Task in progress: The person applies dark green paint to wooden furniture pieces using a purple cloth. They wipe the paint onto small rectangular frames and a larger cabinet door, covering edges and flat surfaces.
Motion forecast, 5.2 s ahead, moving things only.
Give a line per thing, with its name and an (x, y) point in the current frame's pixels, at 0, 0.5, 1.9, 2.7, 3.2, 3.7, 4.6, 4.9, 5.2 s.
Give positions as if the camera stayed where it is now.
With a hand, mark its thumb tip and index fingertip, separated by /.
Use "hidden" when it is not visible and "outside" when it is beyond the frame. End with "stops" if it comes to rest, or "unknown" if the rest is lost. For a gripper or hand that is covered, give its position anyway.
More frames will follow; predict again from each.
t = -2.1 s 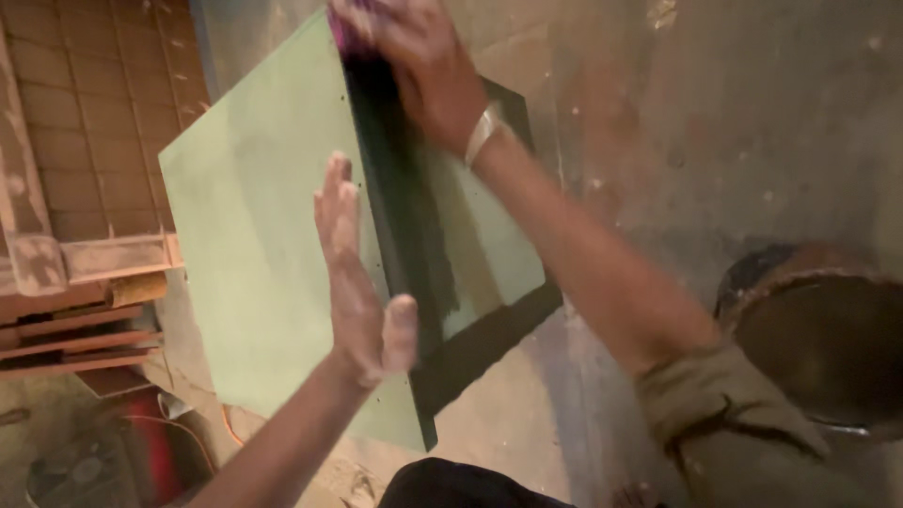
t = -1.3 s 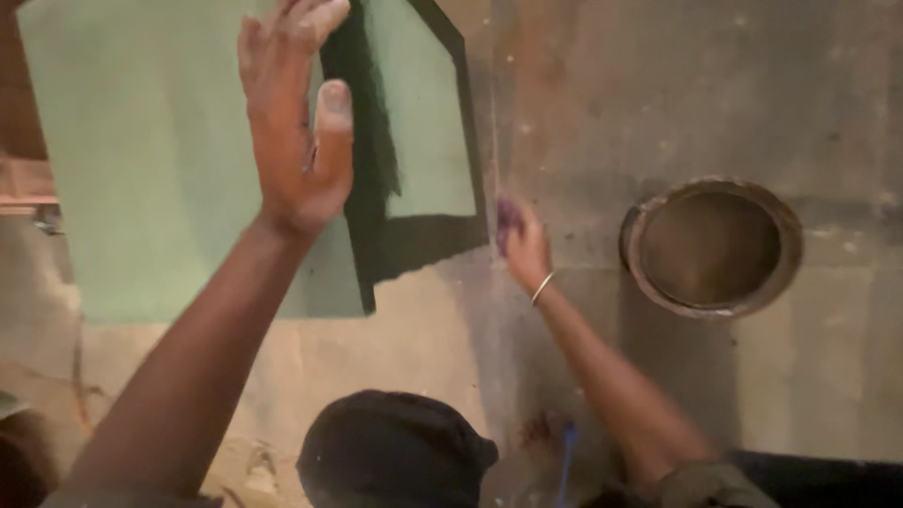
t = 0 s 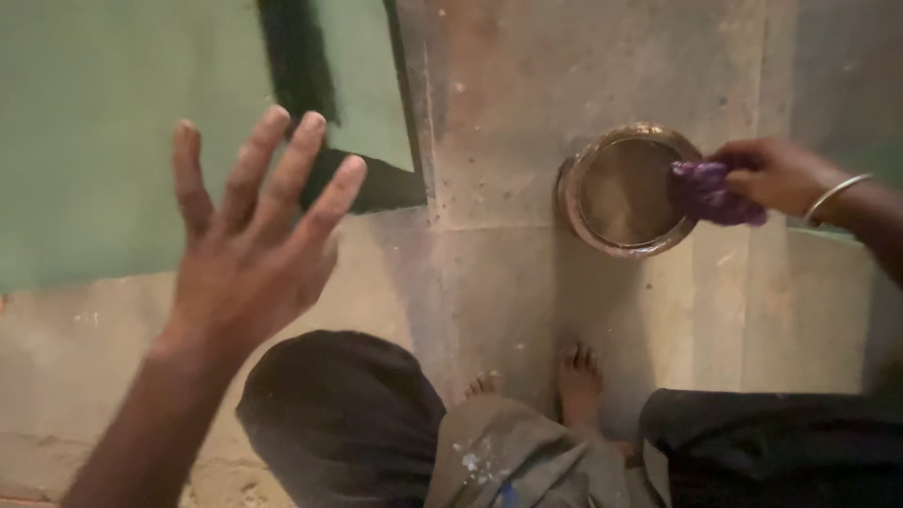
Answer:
small purple cloth wad: (713, 193) (418, 144) outside (359, 170) outside (373, 23) (386, 48) (416, 111) (415, 122)
left hand: (338, 228)/(350, 168) (401, 26)/outside outside outside outside outside outside outside outside
right hand: (721, 184)/(703, 176) (428, 140)/(415, 119) outside (349, 84)/(330, 63) outside (384, 32)/outside (410, 90)/(381, 38) (428, 138)/(406, 94) (430, 158)/(403, 108)

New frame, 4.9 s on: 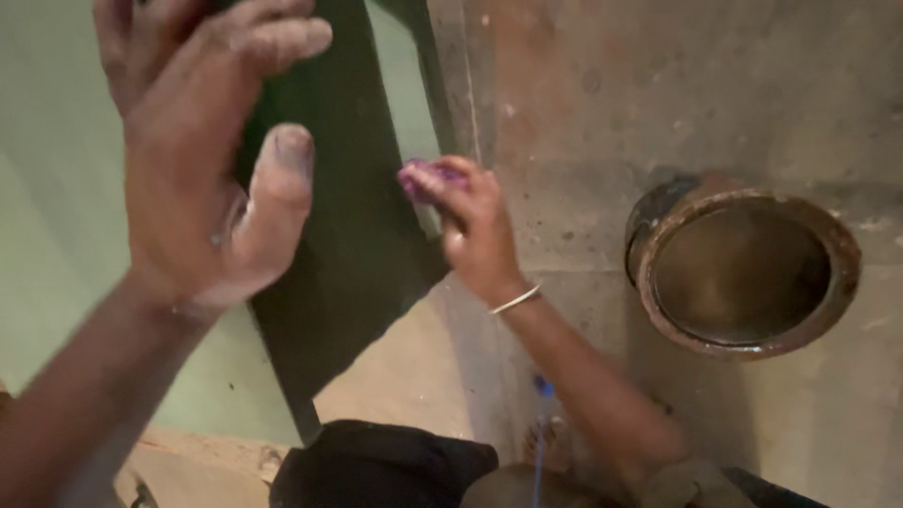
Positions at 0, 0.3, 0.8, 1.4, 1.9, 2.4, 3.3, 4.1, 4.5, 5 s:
small purple cloth wad: (427, 181) (427, 196) (633, 240) (793, 287) (422, 198) (406, 192) hidden (440, 9) (421, 37) (427, 91)
left hand: (303, 126)/(309, 47) (284, 123)/(295, 60) (330, 129)/(333, 93) (321, 164)/(309, 113) (330, 171)/(326, 129) (340, 159)/(348, 122) (340, 150)/(360, 113) (334, 161)/(361, 111) (335, 163)/(359, 120) (333, 162)/(356, 121)
right hand: (446, 207)/(410, 168) (450, 231)/(408, 187) (639, 261)/(627, 228) (814, 288)/(802, 263) (436, 210)/(419, 179) (423, 201)/(405, 178) unknown

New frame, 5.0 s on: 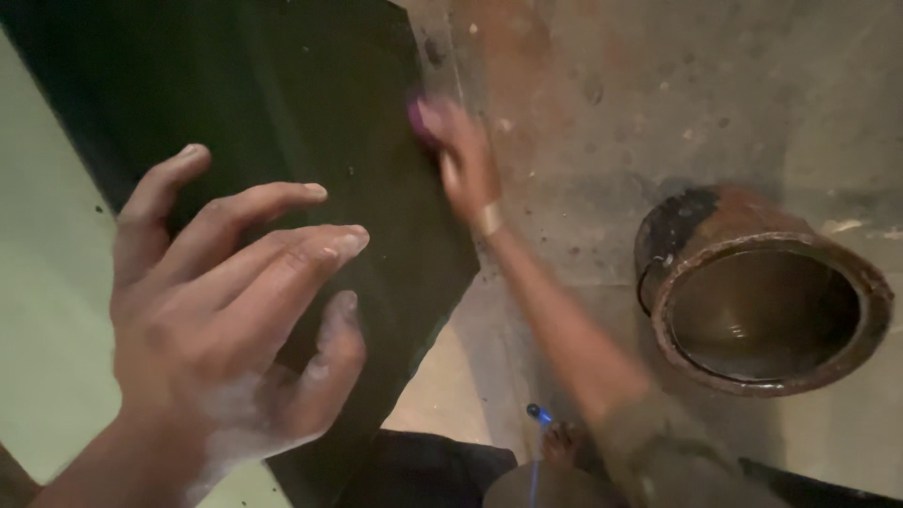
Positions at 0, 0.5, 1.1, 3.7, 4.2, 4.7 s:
small purple cloth wad: (422, 119) (453, 177) (451, 212) (194, 137) (310, 293) outside
left hand: (326, 290)/(347, 247) (326, 289)/(347, 250) (325, 284)/(341, 247) outside outside (83, 245)/(46, 77)
right hand: (450, 155)/(430, 118) (472, 196)/(447, 161) (468, 222)/(449, 185) (274, 164)/(223, 131) (341, 312)/(316, 286) outside

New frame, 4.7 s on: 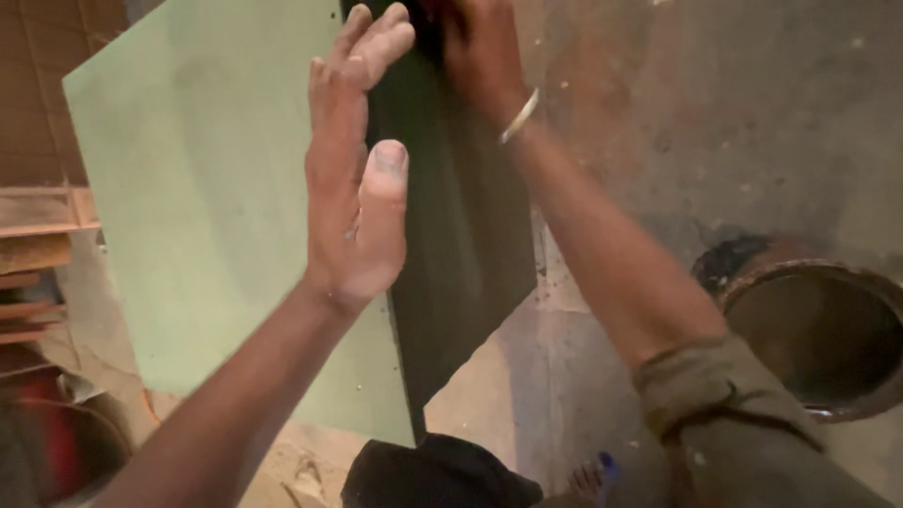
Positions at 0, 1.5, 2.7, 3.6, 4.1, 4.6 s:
small purple cloth wad: (430, 8) (483, 68) (497, 85) (523, 215) (591, 287) (740, 339)
left hand: (392, 150)/(394, 47) (457, 184)/(479, 123) (465, 189)/(490, 129) (446, 186)/(465, 127) (449, 177)/(435, 146) (421, 418)/(416, 367)
right hand: (450, 41)/(429, 17) (504, 119)/(484, 77) (517, 110)/(513, 81) (535, 249)/(529, 216) (578, 262)/(570, 223) (754, 369)/(737, 323)

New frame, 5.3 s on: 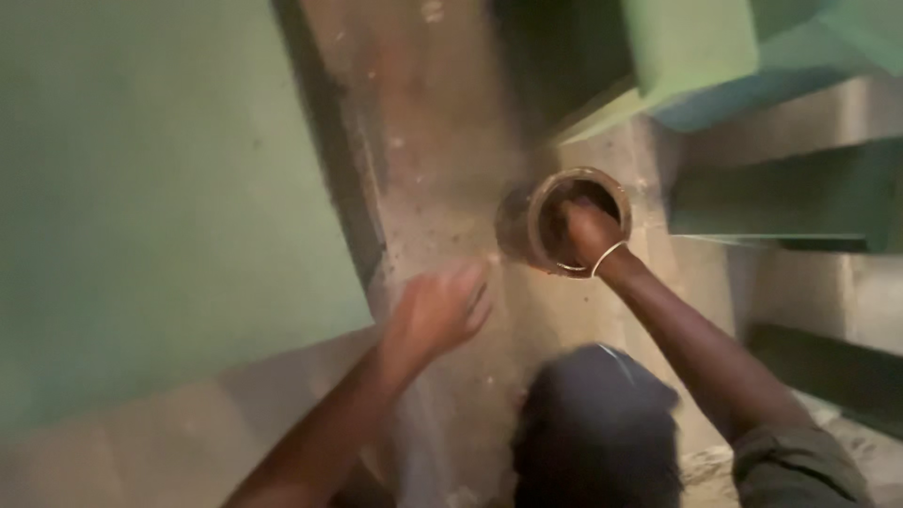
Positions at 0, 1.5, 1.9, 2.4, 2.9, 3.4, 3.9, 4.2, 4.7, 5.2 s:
small purple cloth wad: hidden hidden hidden (582, 282) (576, 232) (597, 285) (462, 260) (449, 281) (431, 229) (452, 222)
open metal paint can: (571, 223) (554, 254) (579, 251) (561, 252) stops
left hand: (486, 301)/(474, 283) (521, 255)/(497, 217) (542, 251)/(525, 215) (474, 292)/(471, 271) (438, 260)/(439, 252) (403, 230)/(417, 219) (386, 237)/(400, 234) (370, 267)/(386, 262) (360, 224)/(379, 222) (370, 225)/(393, 226)
right hand: (570, 219)/(564, 207) (550, 257)/(549, 249) (551, 251)/(550, 236) (577, 270)/(556, 256) (570, 239)/(567, 231) (609, 276)/(604, 261) (493, 265)/(478, 218) (463, 285)/(466, 245) (448, 233)/(471, 204) (475, 205)/(483, 191)

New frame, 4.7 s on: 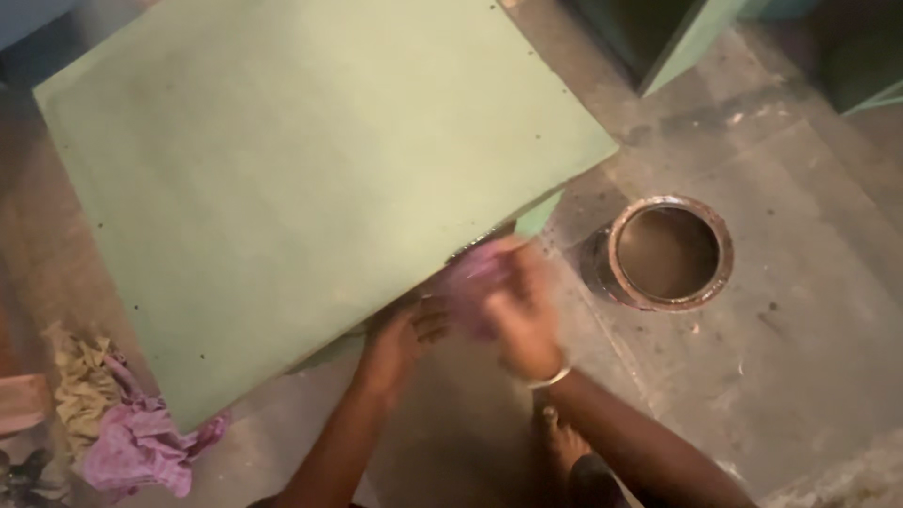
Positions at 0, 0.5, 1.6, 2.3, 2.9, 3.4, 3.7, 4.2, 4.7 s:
small purple cloth wad: (477, 286) (494, 274) (365, 356) (609, 317) (723, 298) (613, 270) (365, 390) (268, 418) (275, 412)
left hand: (415, 299)/(436, 289) (419, 298)/(448, 291) (382, 308)/(445, 294) (517, 288)/(540, 282) (527, 288)/(554, 277) (401, 337)/(419, 313) (289, 424)/(300, 397) (294, 435)/(311, 396) (322, 393)/(348, 371)
right hand: (496, 287)/(516, 244) (513, 247)/(520, 227) (365, 333)/(388, 306) (637, 276)/(641, 262) (737, 284)/(721, 278) (634, 261)/(608, 230) (360, 380)/(357, 346) (270, 403)/(273, 373) (283, 393)/(306, 382)

